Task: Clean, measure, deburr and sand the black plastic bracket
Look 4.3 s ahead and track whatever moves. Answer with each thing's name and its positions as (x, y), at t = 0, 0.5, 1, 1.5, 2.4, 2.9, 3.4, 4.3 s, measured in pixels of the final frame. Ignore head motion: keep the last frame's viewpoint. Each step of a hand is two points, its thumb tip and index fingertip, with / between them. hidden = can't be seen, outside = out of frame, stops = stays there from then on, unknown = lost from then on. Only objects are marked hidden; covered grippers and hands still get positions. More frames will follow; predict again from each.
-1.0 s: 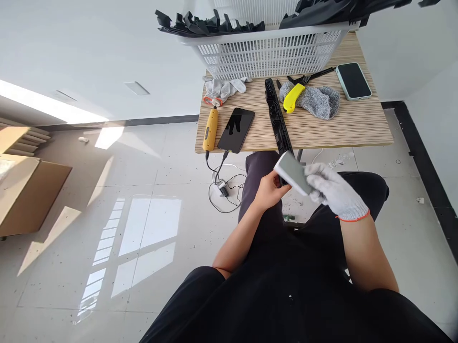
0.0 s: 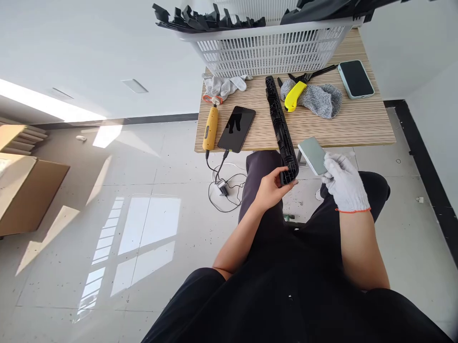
grey-green sanding sponge: (313, 156) (308, 160) (338, 113) (329, 112) stops
long black plastic bracket: (281, 130) (280, 129) (282, 131) (283, 134) (302, 101) (311, 84) (301, 77) (299, 78)
yellow rotary tool: (210, 127) (210, 127) (210, 127) (210, 127) (210, 127) (212, 122) (211, 101) (240, 97)
left hand: (297, 182)/(291, 171) (297, 183)/(292, 171) (299, 182)/(292, 171) (296, 181)/(293, 170) (260, 156)/(261, 142) (219, 133)/(204, 119) (217, 112)/(210, 103) (241, 93)/(247, 98)
right hand: (316, 164)/(319, 164) (316, 163)/(320, 164) (336, 137)/(339, 123) (293, 172)/(283, 175) unknown

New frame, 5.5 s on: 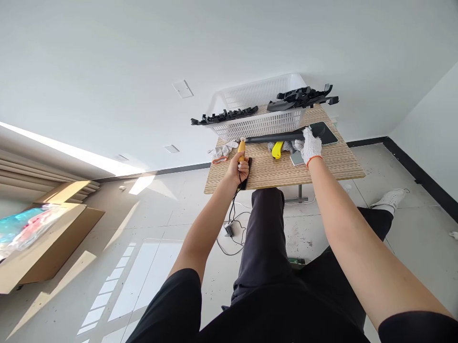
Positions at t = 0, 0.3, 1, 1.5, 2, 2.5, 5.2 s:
yellow rotary tool: (241, 152) (241, 154) (246, 152) (242, 150) (237, 149) (231, 152) (233, 165)
left hand: (243, 152)/(244, 156) (242, 152)/(243, 158) (246, 164)/(240, 160) (235, 158)/(240, 157) (234, 159)/(237, 157) (226, 161)/(230, 157) unknown

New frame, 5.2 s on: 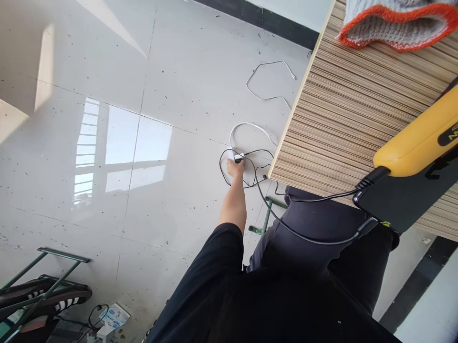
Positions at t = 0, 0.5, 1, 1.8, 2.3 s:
yellow rotary tool: (424, 136) (424, 136) (424, 136) outside outside

